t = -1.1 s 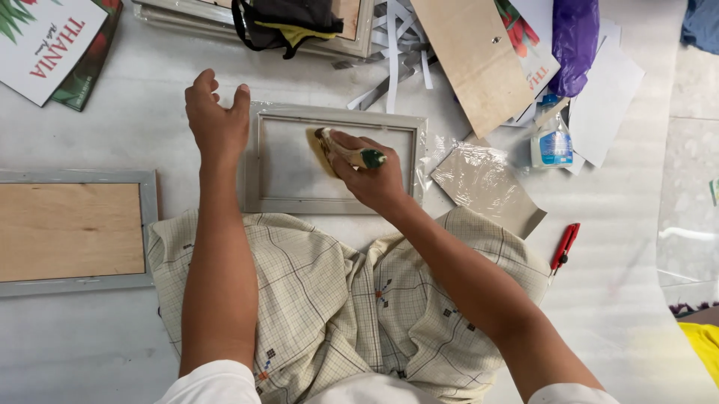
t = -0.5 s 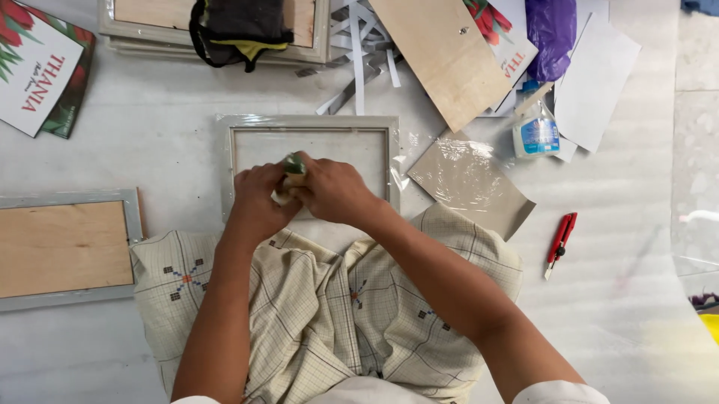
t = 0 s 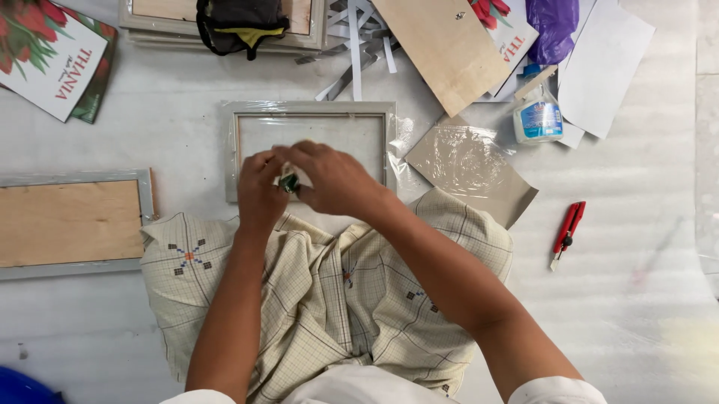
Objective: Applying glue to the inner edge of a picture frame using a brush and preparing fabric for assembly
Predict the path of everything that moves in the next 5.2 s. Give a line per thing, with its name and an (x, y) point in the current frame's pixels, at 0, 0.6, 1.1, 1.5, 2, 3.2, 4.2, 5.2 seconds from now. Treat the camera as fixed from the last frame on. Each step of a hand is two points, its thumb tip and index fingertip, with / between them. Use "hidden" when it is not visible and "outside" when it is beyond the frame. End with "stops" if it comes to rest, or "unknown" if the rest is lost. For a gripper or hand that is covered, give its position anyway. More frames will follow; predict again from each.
wooden paintbrush with green handle tip: (288, 184) (323, 174) (317, 171) (281, 153) (255, 162) (253, 191) (321, 149) (96, 106)
left hand: (290, 174)/(289, 159) (330, 178)/(321, 185) (327, 177)/(318, 181) (295, 158)/(288, 163) (275, 169)/(263, 168) (276, 187)/(277, 196) (330, 157)/(320, 162) (120, 105)/(100, 105)
right hand: (299, 188)/(281, 159) (389, 102)/(369, 89) (373, 101)/(358, 90) (354, 101)/(345, 91) (318, 109)/(306, 105) (252, 149)/(244, 143) (492, 22)/(461, 21) (470, 37)/(455, 26)

